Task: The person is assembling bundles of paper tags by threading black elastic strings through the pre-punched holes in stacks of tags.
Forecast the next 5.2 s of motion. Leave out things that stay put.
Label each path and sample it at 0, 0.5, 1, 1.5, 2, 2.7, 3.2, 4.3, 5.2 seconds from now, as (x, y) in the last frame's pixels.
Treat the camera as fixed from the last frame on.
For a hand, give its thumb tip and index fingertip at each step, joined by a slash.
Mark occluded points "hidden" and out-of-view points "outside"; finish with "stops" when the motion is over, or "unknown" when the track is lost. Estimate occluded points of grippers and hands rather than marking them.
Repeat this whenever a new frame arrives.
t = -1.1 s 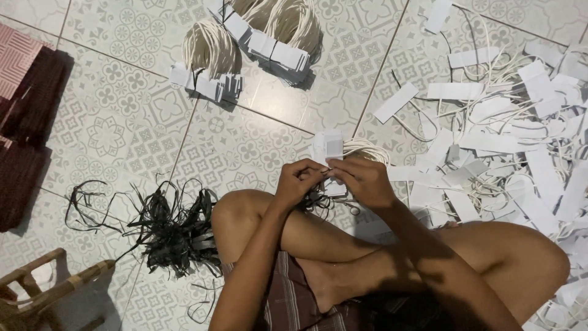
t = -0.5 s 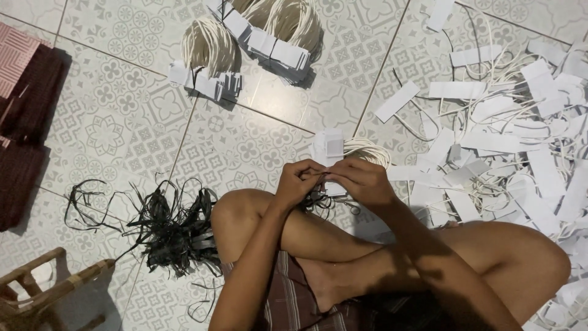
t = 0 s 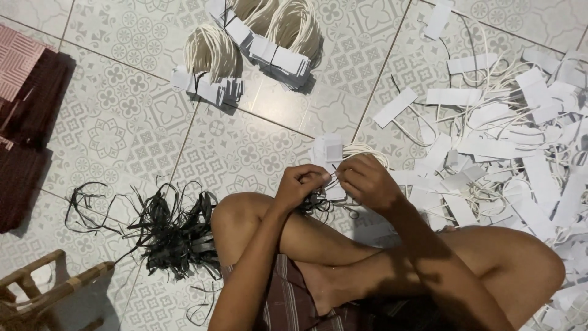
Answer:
black tying string: (321, 193) (317, 192) (314, 186) (311, 181) (312, 179) (312, 179) (312, 181) (321, 176) (322, 179)
left hand: (327, 179)/(327, 175) (325, 173)/(327, 169) (308, 158)/(311, 157) (301, 154)/(304, 153) (303, 154)/(306, 154) (298, 149)/(301, 149) (301, 151)/(304, 150) (313, 155)/(315, 153) (311, 160)/(291, 139)
right hand: (337, 178)/(341, 180) (330, 174)/(333, 179) (341, 176)/(340, 176) (328, 187)/(332, 183) (326, 171)/(330, 169) (330, 181)/(331, 169) (327, 184)/(321, 172) (346, 155)/(342, 154) (336, 159)/(332, 160)

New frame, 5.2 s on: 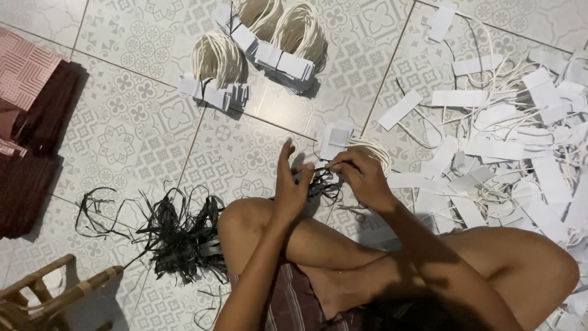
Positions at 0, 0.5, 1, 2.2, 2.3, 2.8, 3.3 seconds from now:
black tying string: (324, 181) (325, 186) (322, 189) (324, 187) (323, 189) (325, 182) (322, 195)
left hand: (313, 162)/(292, 142) (318, 184)/(318, 182) (320, 185)/(321, 185) (323, 173)/(323, 165) (320, 170)/(322, 167) (319, 169)/(318, 159) (322, 172)/(325, 166)
right hand: (338, 161)/(334, 162) (332, 175)/(327, 175) (332, 176)/(326, 176) (332, 178)/(330, 178) (332, 177)/(330, 177) (336, 166)/(336, 164) (323, 186)/(321, 180)

